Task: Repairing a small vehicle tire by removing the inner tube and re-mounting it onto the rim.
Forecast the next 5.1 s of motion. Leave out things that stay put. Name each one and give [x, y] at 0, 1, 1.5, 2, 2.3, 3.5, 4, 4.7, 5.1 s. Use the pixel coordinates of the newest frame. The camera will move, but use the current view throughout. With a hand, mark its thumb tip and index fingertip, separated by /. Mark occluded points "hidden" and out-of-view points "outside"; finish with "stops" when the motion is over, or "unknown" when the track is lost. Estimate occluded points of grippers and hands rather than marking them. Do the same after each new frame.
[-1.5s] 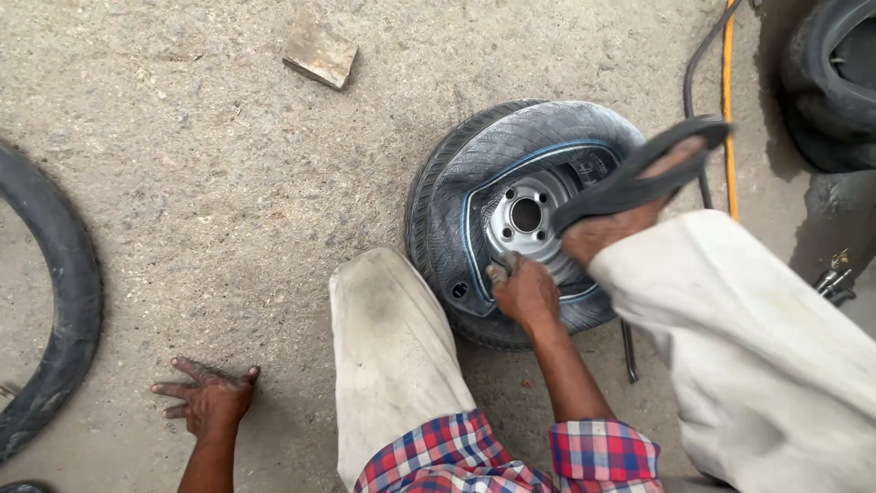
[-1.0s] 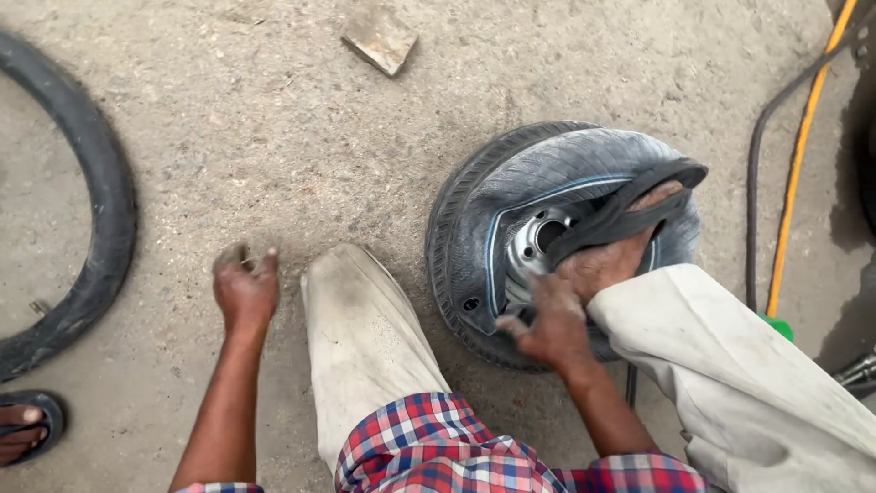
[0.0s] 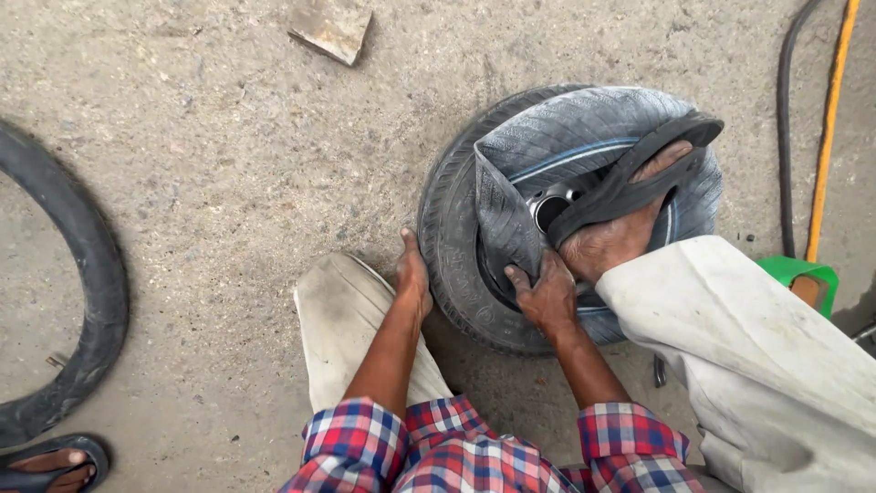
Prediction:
small black tire on silver rim: [552, 219] [555, 213] [545, 209] [547, 211] [539, 204] [541, 199] stops
gray inner tube with blue stripe: [575, 157] [589, 153] [590, 152] [594, 155] [596, 151] [590, 144] [590, 155] [600, 158] [612, 172]
left hand: [401, 229]/[424, 244] [419, 274]/[447, 280] [430, 276]/[448, 290] [436, 272]/[448, 290] [434, 271]/[451, 285] [438, 272]/[446, 292] [437, 272]/[447, 290] stops
right hand: [513, 264]/[543, 248] [548, 288]/[542, 256] [531, 293]/[546, 275] [531, 275]/[540, 273] [529, 275]/[532, 270] [533, 238]/[557, 242] [517, 240]/[531, 231] [511, 217]/[533, 230] [537, 209]/[525, 221]

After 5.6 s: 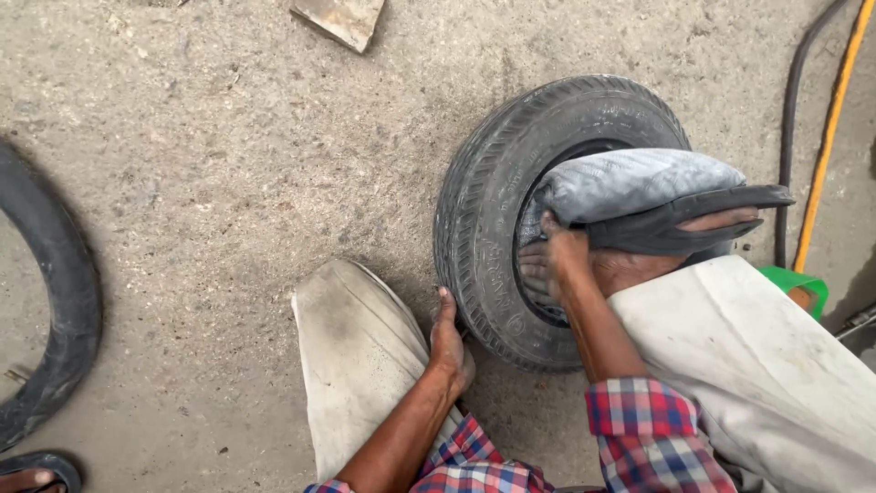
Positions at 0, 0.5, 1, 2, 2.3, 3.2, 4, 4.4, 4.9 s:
small black tire on silver rim: [568, 223] [552, 219] [552, 243] [563, 245] [560, 246] [538, 214] [559, 215] stops
gray inner tube with blue stripe: [630, 185] [606, 184] [612, 215] [640, 210] [643, 198] [625, 175] [632, 153] [631, 145] [661, 154]
left hand: [442, 290]/[451, 298] [429, 289]/[450, 290] [464, 251]/[402, 227] [451, 249]/[406, 227] [441, 240]/[394, 226] [551, 297]/[549, 287] [563, 305]/[540, 273] [549, 301]/[547, 267] [585, 327]/[585, 293]
right hand: [541, 215]/[533, 233] [521, 228]/[516, 241] [689, 210]/[679, 215] [664, 290]/[693, 309] [650, 269]/[663, 266] [659, 279]/[619, 274] [696, 315]/[651, 291] [690, 313]/[644, 289] [692, 313]/[645, 296]

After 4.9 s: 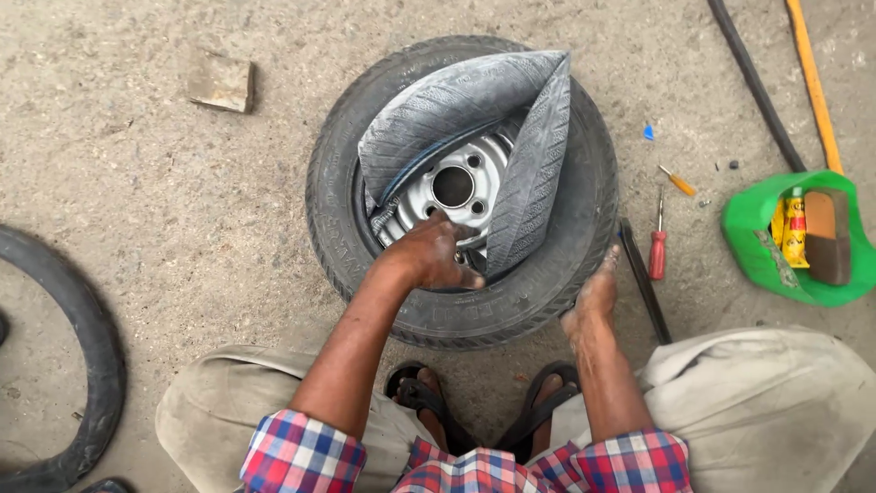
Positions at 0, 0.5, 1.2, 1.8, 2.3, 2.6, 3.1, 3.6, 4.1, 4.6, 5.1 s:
small black tire on silver rim: [463, 192] [465, 193] [471, 201] [461, 203] [461, 195] [466, 198] [456, 204] [458, 208] [456, 203] [442, 208] [449, 206]
gray inner tube with blue stripe: [486, 110] [482, 115] [487, 115] [483, 124] [461, 110] [466, 113] [462, 122] [452, 127] [448, 125] [446, 155] [449, 156]
left hand: [478, 286]/[480, 256] [499, 228]/[472, 229] [503, 255]/[475, 235] [533, 221]/[469, 186] [502, 220]/[487, 218] [510, 220]/[499, 225] [531, 189]/[487, 185] [496, 199]/[498, 209] [522, 204]/[532, 214] [509, 250]/[476, 235] [282, 224]/[309, 239]
right hand: [618, 252]/[587, 252] [614, 250]/[581, 242] [622, 251]/[593, 250] [609, 258]/[571, 254] [609, 252]/[579, 250] [614, 252]/[581, 250] [604, 259]/[575, 258] [601, 259]/[575, 258] [605, 263]/[579, 257] [575, 259]/[552, 261] [548, 126]/[562, 133]

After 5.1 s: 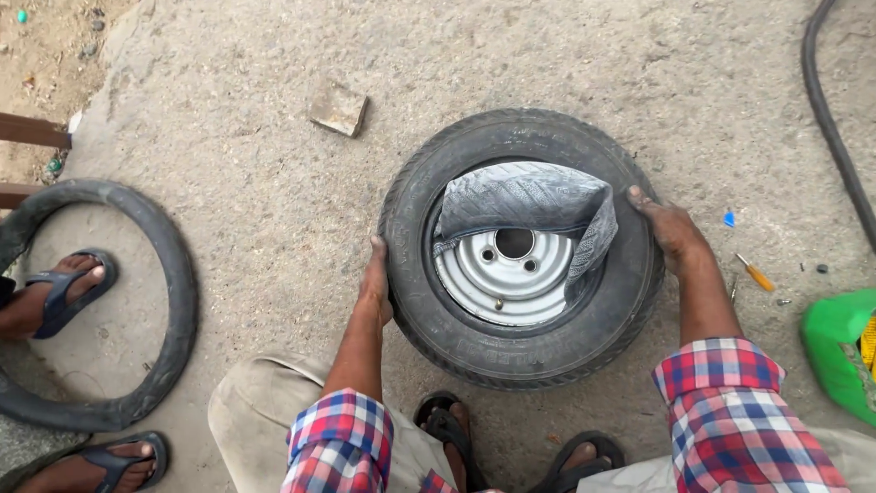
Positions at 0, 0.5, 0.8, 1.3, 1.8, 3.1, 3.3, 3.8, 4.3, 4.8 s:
small black tire on silver rim: [521, 248] [513, 276] [506, 270] [510, 260] [509, 266] [510, 261] [509, 256] [510, 256] [508, 258] [514, 253]
gray inner tube with blue stripe: [531, 203] [550, 259] [551, 254] [542, 236] [549, 236] [528, 229] [535, 226] [529, 226] [534, 232] [522, 227]
left hand: [374, 235]/[389, 255] [464, 119]/[460, 141] [537, 348]/[514, 294] [531, 310]/[516, 302] [552, 326]/[519, 307] [550, 313]/[530, 302] [553, 312]/[537, 301] [561, 295]/[537, 289] [578, 312]/[534, 304] [566, 290]/[562, 254]
right hand: [631, 190]/[643, 200] [614, 347]/[603, 348] [605, 315]/[643, 270] [656, 261]/[623, 265] [655, 262]/[629, 265] [653, 256]/[631, 268] [655, 256]/[634, 267] [656, 252]/[630, 262] [651, 259]/[624, 265] [653, 260]/[624, 266]

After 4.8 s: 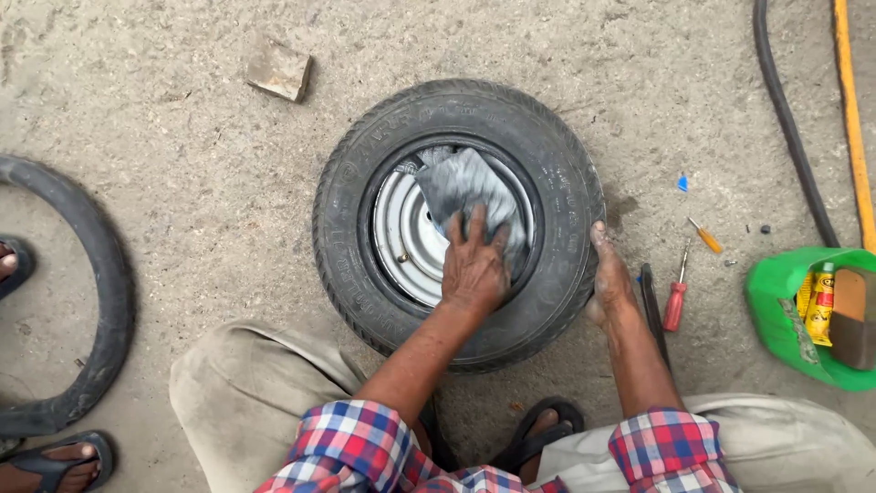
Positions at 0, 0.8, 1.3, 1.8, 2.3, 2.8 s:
small black tire on silver rim: [460, 225] [456, 242] [450, 242] [446, 241] [456, 244] [455, 242]
left hand: [514, 260]/[510, 223] [516, 260]/[497, 232] [512, 263]/[516, 245] [526, 261]/[531, 273] [516, 282]/[489, 294] [496, 251]/[480, 255]
right hand: [600, 226]/[574, 232] [602, 209]/[584, 214] [593, 220]/[585, 226] [591, 216]/[575, 221] [593, 219]/[579, 224] [602, 207]/[580, 216]

